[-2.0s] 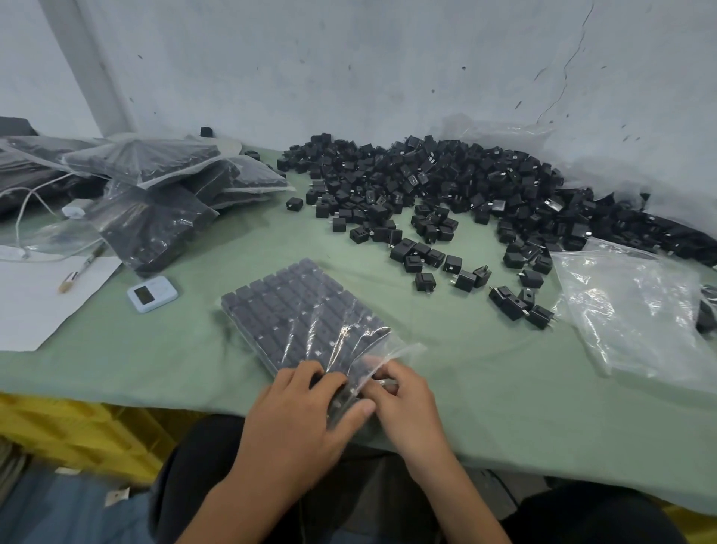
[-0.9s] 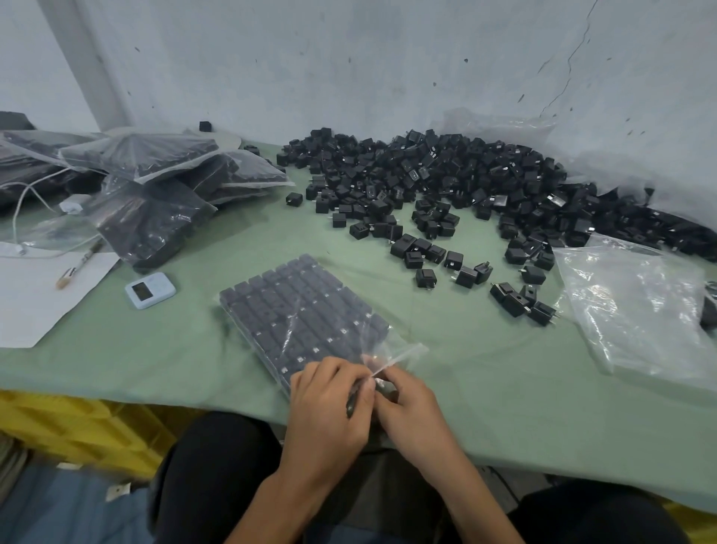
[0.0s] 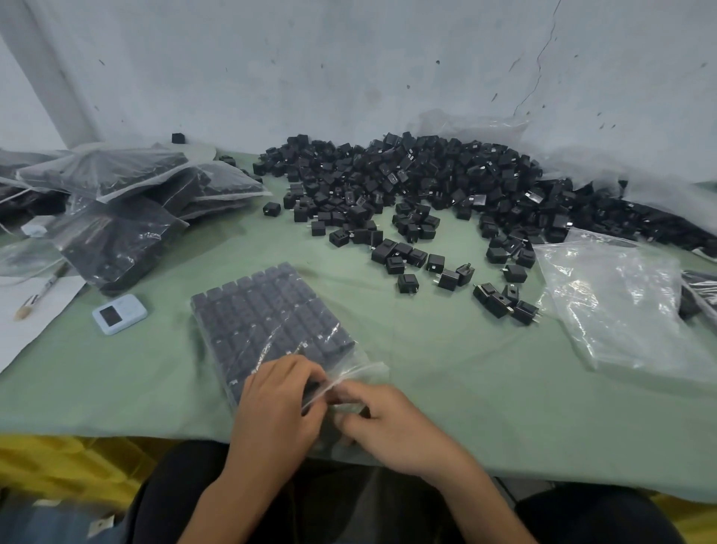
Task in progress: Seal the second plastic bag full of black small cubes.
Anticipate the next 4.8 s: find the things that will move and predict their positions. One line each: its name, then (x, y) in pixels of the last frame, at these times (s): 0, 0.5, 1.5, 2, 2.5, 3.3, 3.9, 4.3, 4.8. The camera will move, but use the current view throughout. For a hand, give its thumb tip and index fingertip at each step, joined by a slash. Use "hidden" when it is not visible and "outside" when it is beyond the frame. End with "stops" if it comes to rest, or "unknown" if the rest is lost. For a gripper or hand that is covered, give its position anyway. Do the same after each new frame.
black cube charger: (408, 284) (408, 283) (384, 410) (346, 394) hidden hidden hidden hidden hidden
left hand: (320, 405)/(321, 390) (321, 408)/(322, 392) (321, 403)/(318, 391) (321, 383)/(316, 387) (322, 398)/(316, 386) (322, 396)/(326, 361) (322, 395)/(323, 371) stops
right hand: (342, 414)/(319, 407) (421, 275)/(416, 281) (389, 405)/(379, 394) (342, 395)/(327, 381) (341, 390)/(320, 374) (338, 386)/(334, 381) (373, 381)/(363, 382) (447, 285)/(439, 266) (436, 285)/(437, 285)

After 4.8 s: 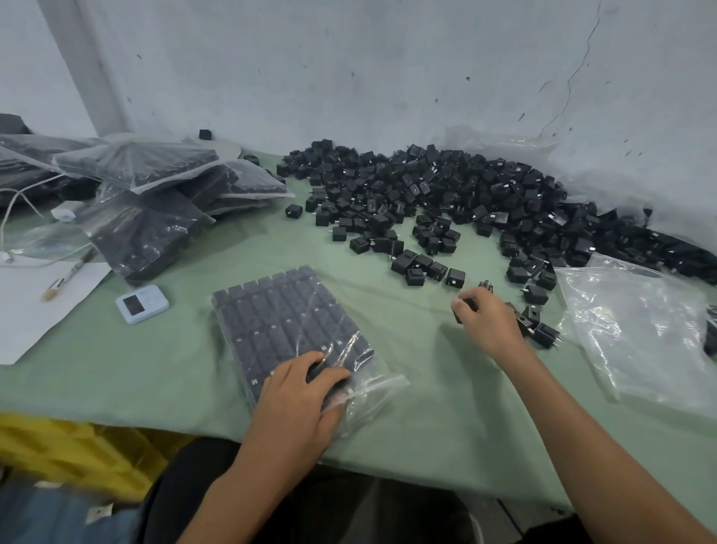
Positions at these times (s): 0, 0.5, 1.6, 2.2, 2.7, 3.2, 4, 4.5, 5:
black cube charger: (464, 310) (385, 440) (368, 392) hidden hidden hidden hidden hidden hidden
black cube charger: (518, 326) (518, 326) (518, 326) (518, 326) (518, 326) (518, 326) (514, 324) (402, 427) (381, 390)
left hand: (341, 404)/(344, 377) (350, 397)/(346, 372) (351, 380)/(344, 357) (350, 383)/(352, 361) (349, 398)/(354, 371) (355, 398)/(352, 381) (350, 405)/(353, 388) (347, 404)/(349, 383) (343, 412)/(353, 379)
right hand: (457, 301)/(458, 300) (386, 432)/(386, 421) (363, 392)/(352, 389) (364, 388)/(363, 355) (362, 400)/(363, 352) (443, 364)/(421, 354) (514, 340)/(498, 315) (401, 420)/(390, 409) (377, 400)/(369, 377)

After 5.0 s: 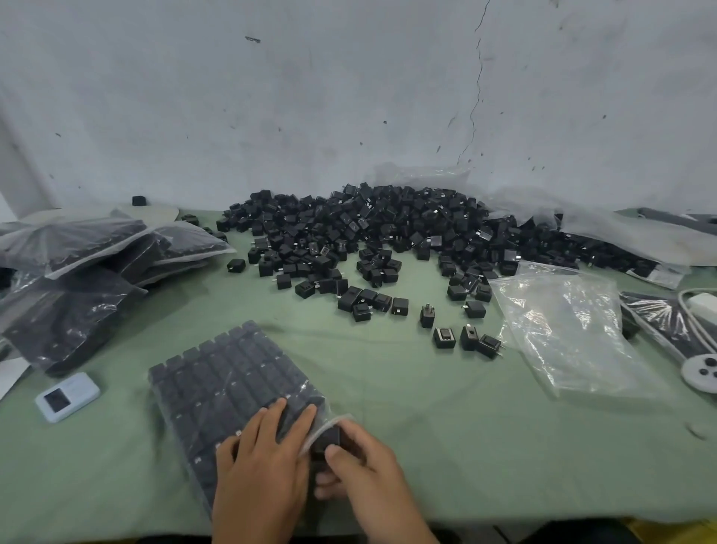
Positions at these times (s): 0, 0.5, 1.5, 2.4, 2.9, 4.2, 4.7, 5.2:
black cube charger: (327, 441) (340, 449) (338, 445) hidden hidden hidden hidden hidden
left hand: (300, 470)/(308, 432) (319, 443)/(313, 411) (315, 429)/(319, 401) (311, 453)/(317, 425) (303, 470)/(314, 422) (297, 468)/(270, 410) (292, 470)/(269, 413) (297, 461)/(271, 407)
right hand: (329, 451)/(316, 429) (336, 466)/(341, 431) (326, 453)/(335, 414) (342, 430)/(347, 423) (335, 440)/(345, 411) (336, 426)/(331, 414) (322, 441)/(337, 425) (322, 434)/(338, 418)

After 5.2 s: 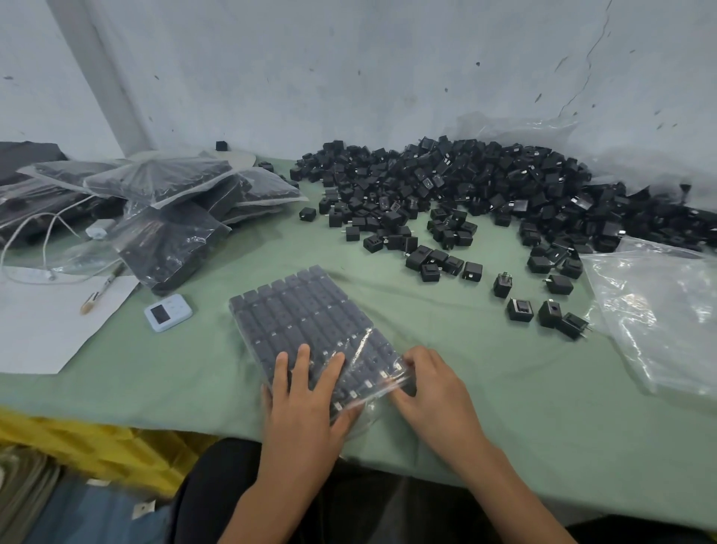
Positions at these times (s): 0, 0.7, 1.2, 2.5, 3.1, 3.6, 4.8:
left hand: (360, 402)/(338, 349) (360, 408)/(337, 355) (349, 423)/(352, 395) (355, 384)/(355, 390) (356, 379)/(360, 380) (349, 361)/(351, 361) (268, 439)/(278, 470)
right hand: (385, 383)/(401, 371) (428, 383)/(423, 353) (507, 317)/(508, 301) (348, 396)/(346, 394) (317, 398)/(306, 345) (319, 389)/(316, 362) (326, 467)/(323, 420)

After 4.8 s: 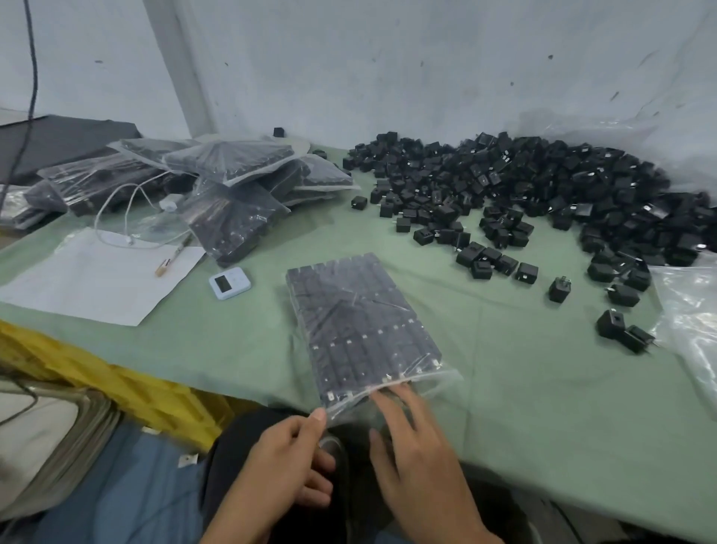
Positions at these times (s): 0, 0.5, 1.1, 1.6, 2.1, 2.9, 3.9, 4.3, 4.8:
clear zip bag of black cubes: (362, 330) (360, 332) (353, 333) (353, 335) (350, 343) (351, 343) (351, 346) (343, 351) (344, 353)
left hand: (320, 408)/(326, 438) (318, 423)/(327, 439) (322, 433)/(331, 446) (315, 430)/(323, 443) (301, 444)/(309, 456) (318, 436)/(326, 452) (336, 431)/(346, 442) (306, 431)/(310, 448) (408, 448)/(413, 459)
right hand: (373, 442)/(373, 398) (328, 436)/(326, 446) (323, 436)/(323, 436) (328, 431)/(326, 438) (347, 431)/(348, 438) (321, 447)/(316, 451) (346, 439)/(345, 444) (412, 426)/(398, 444) (415, 443)/(404, 452)

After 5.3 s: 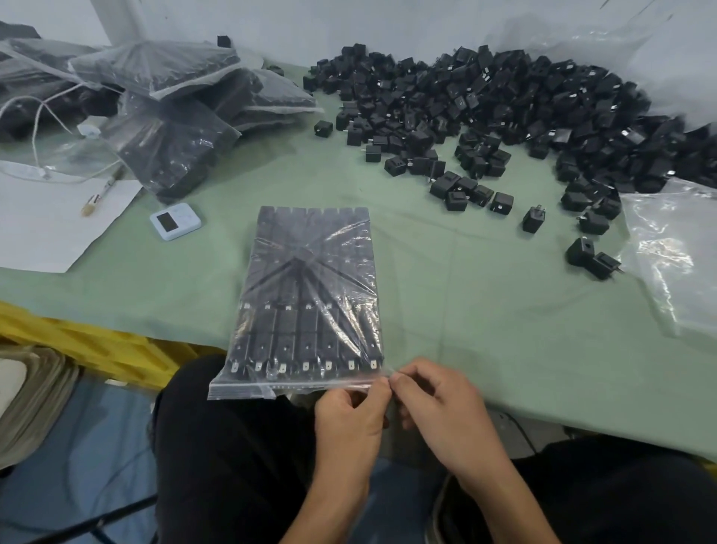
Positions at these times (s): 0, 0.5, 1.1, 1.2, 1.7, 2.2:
clear zip bag of black cubes: (310, 292) (310, 292) (316, 295) (317, 295) (330, 304) (338, 315)
left hand: (394, 371)/(399, 392) (357, 383)/(362, 399) (262, 388)/(265, 399) (241, 392)/(247, 398) (269, 402)/(277, 424) (291, 413)/(306, 417)
right hand: (393, 378)/(390, 387) (393, 383)/(390, 384) (401, 383)/(402, 389) (408, 382)/(403, 385) (388, 387)/(381, 401) (388, 386)/(376, 398)

